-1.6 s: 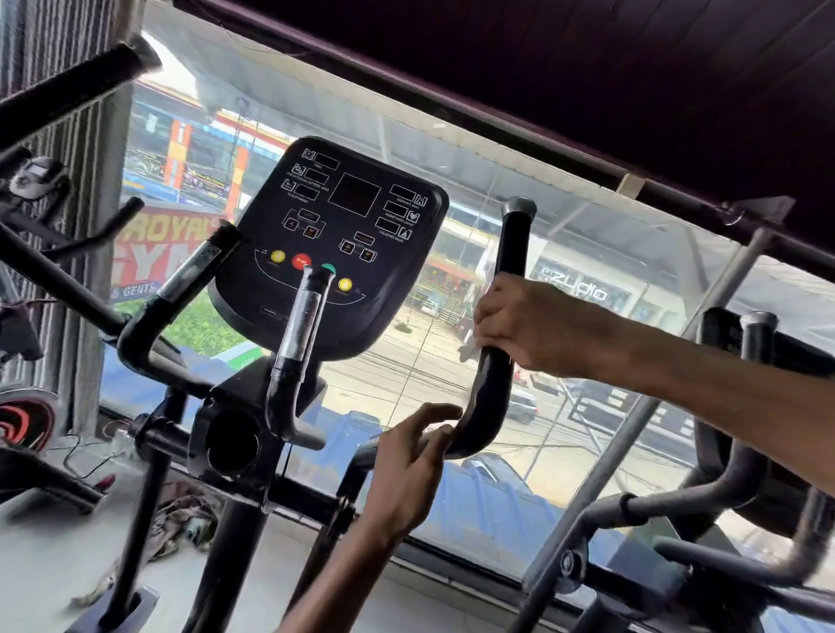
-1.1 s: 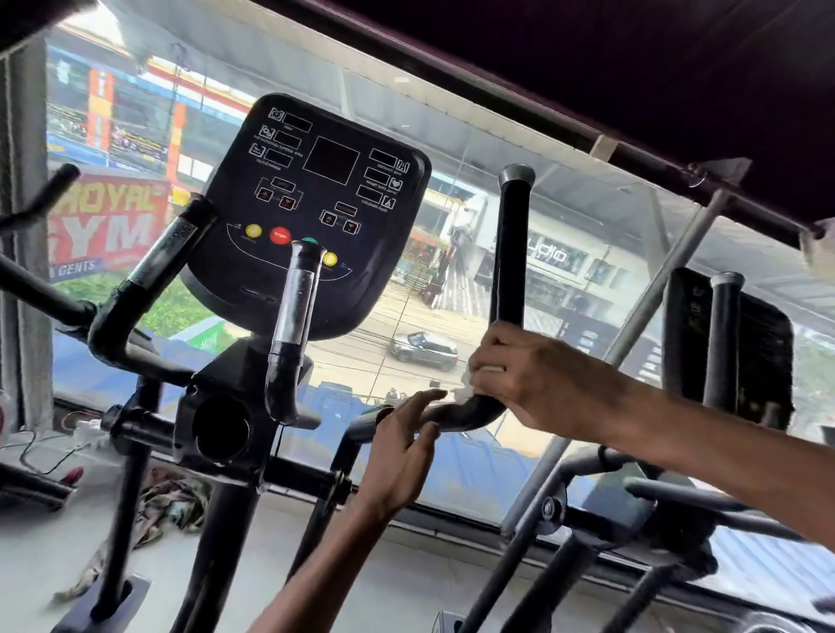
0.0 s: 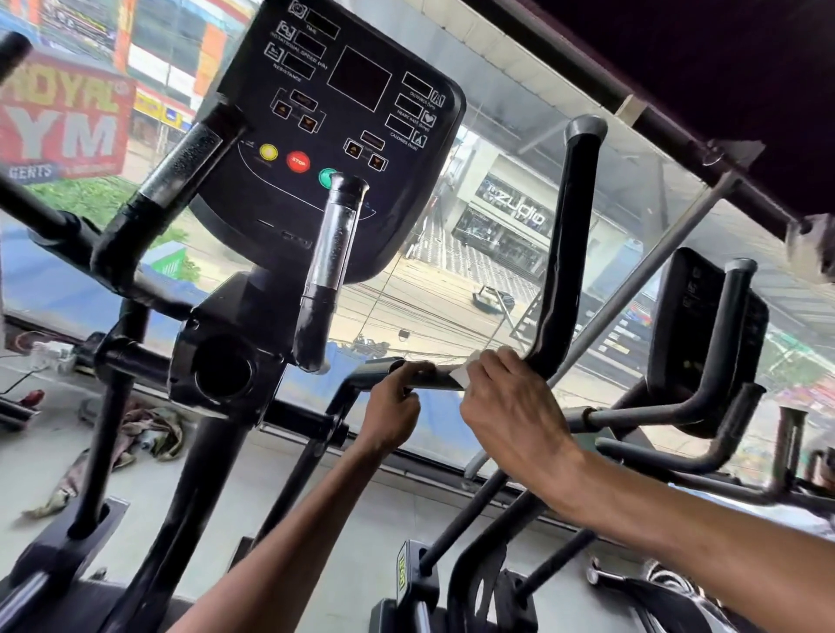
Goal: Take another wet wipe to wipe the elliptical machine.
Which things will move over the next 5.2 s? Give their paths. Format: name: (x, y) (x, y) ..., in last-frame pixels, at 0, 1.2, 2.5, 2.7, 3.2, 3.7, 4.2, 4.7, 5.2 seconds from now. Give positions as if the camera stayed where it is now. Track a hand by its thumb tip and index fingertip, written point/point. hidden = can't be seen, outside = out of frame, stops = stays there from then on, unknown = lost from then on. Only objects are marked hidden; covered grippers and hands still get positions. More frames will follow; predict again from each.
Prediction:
white wet wipe: (466, 372) (408, 370) (436, 369) (461, 363) (453, 367) (446, 399) (396, 384) (410, 368) (424, 362)
left hand: (404, 404)/(432, 371) (373, 411)/(379, 369) (411, 404)/(406, 370) (409, 407)/(415, 372) (422, 401)/(418, 365) (445, 410)/(451, 382) (391, 392)/(385, 395) (397, 394)/(415, 356) (405, 387)/(421, 353)
right hand: (509, 393)/(503, 410) (420, 383)/(418, 390) (465, 405)/(467, 417) (467, 382)/(467, 406) (463, 380)/(462, 397) (478, 399)/(466, 404) (466, 426)/(462, 420) (451, 405)/(456, 384) (449, 400)/(456, 380)

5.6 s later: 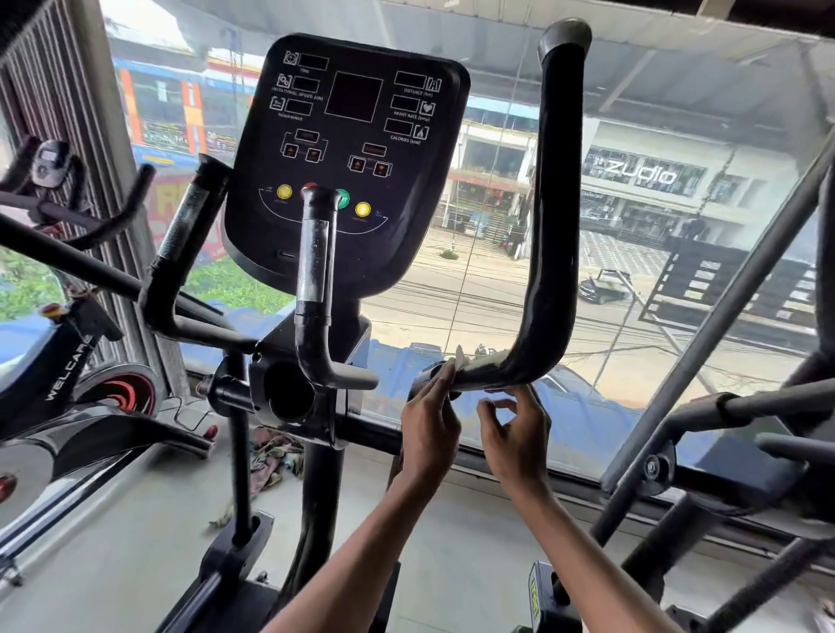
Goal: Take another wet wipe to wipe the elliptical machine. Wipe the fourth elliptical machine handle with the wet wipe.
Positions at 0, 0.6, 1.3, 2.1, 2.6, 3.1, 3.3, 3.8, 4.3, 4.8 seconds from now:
white wet wipe: (453, 364) (457, 362) (431, 392) outside hidden hidden hidden hidden hidden hidden
left hand: (440, 396)/(451, 359) (440, 393)/(457, 355) (427, 416)/(441, 395) outside unknown
right hand: (485, 400)/(485, 376) (487, 400)/(485, 384) (481, 419)/(481, 392) outside unknown

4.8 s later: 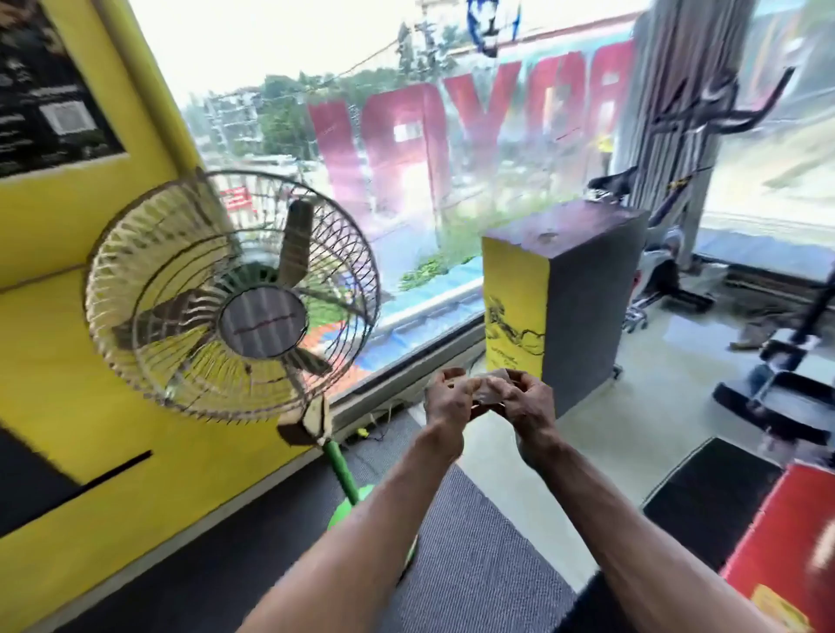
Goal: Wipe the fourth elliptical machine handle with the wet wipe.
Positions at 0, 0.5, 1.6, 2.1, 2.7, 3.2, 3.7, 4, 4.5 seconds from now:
white wet wipe: (488, 388) (587, 298) (810, 114) outside outside outside outside outside outside
left hand: (485, 384)/(470, 375) (582, 291)/(581, 289) (808, 116)/(806, 114) outside outside outside stops
right hand: (491, 382)/(491, 379) (603, 287)/(611, 286) (801, 118)/(815, 118) outside outside outside outside outside outside

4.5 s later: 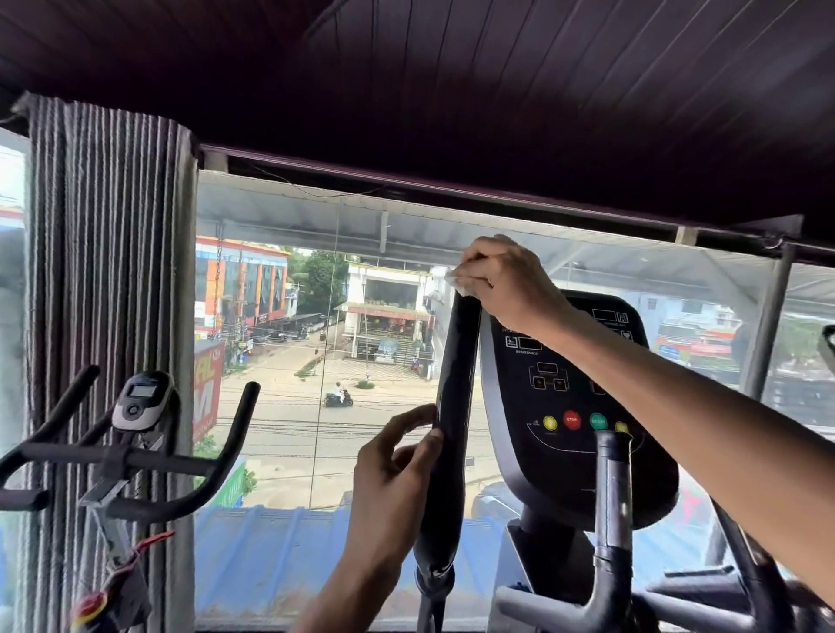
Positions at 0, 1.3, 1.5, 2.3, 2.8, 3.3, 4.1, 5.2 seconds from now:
white wet wipe: (461, 279) (444, 373) (462, 282) (444, 384) (427, 431) (438, 425) (444, 398) (418, 525)
left hand: (436, 435)/(446, 411) (435, 440)/(446, 422) (435, 440)/(446, 421) (432, 459)/(444, 437) (430, 492)/(449, 497) (419, 516)/(444, 491) (414, 525)/(439, 496) (399, 579)/(432, 543)
right hand: (454, 292)/(449, 287) (440, 375)/(434, 374) (467, 288)/(457, 282) (450, 379)/(437, 376) (434, 437)/(429, 438) (476, 428)/(439, 429) (482, 404)/(447, 400) (455, 527)/(444, 514)

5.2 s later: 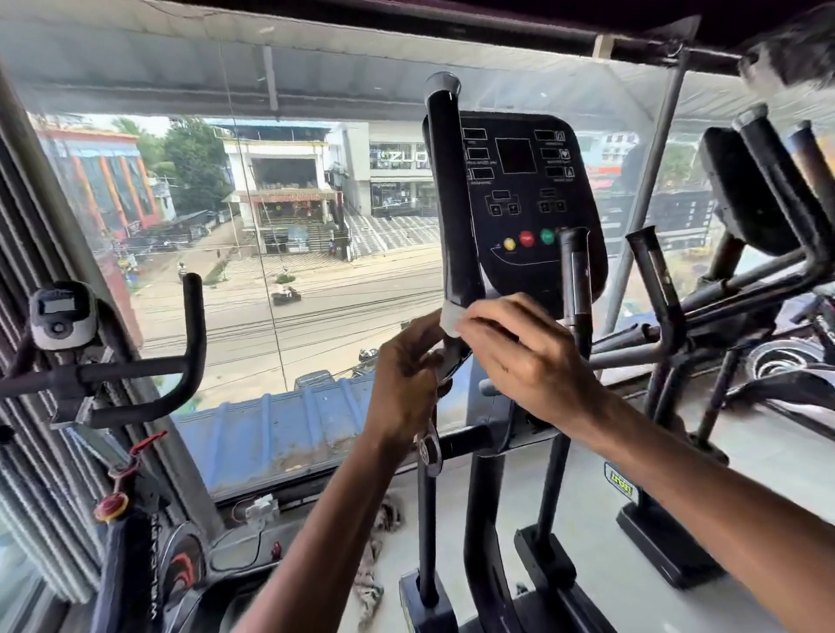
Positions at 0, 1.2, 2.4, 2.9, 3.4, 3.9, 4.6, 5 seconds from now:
white wet wipe: (453, 318) (456, 364) (458, 375) (465, 346) (451, 378) (449, 353) (454, 347) (455, 369)
left hand: (446, 361)/(475, 323) (441, 336)/(462, 328) (448, 336)/(479, 327) (455, 337)/(478, 324) (455, 340)/(465, 322) (458, 335)/(462, 321) (466, 335)/(483, 337) (468, 334)/(495, 322)
right hand: (486, 310)/(474, 304) (459, 376)/(458, 374) (460, 379)/(454, 378) (468, 364)/(471, 359) (457, 387)/(456, 384) (461, 368)/(461, 354) (464, 353)/(460, 341) (461, 380)/(460, 360)

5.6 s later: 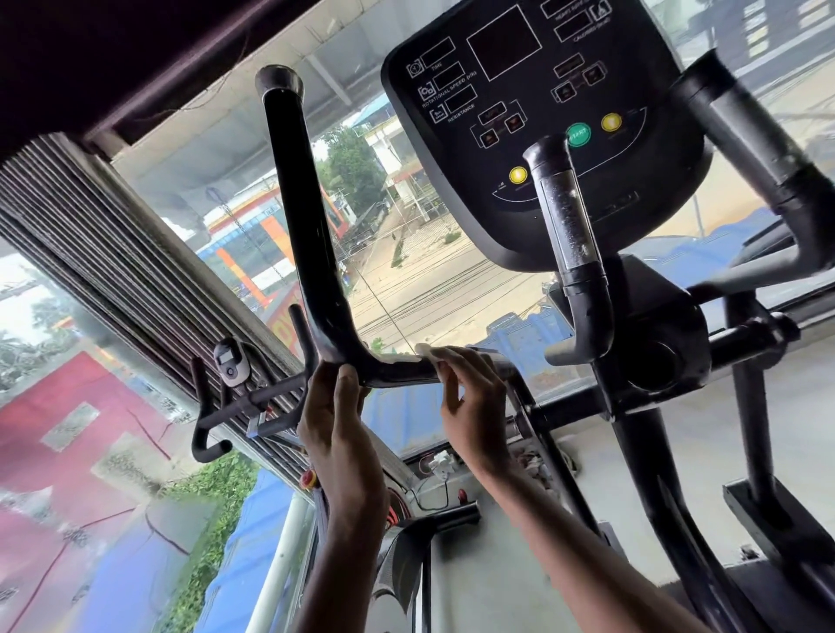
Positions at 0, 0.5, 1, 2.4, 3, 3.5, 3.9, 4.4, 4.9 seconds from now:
white wet wipe: (427, 352) (359, 320) (346, 271) (293, 97) (256, 87) (255, 116) (281, 178) (322, 262) (295, 278)
left hand: (347, 374)/(362, 364) (337, 362)/(357, 349) (327, 325)/(309, 296) (299, 219)/(285, 183) (289, 227)/(280, 197) (303, 287)/(302, 265) (298, 353)/(320, 320) (338, 386)/(334, 350) (344, 390)/(334, 350)
right hand: (440, 362)/(431, 344) (372, 325)/(363, 313) (350, 268)/(344, 271) (282, 94)/(289, 91) (255, 93)/(255, 83) (260, 117)/(256, 120) (273, 168)/(281, 180) (302, 225)/(315, 244) (298, 259)/(298, 279)

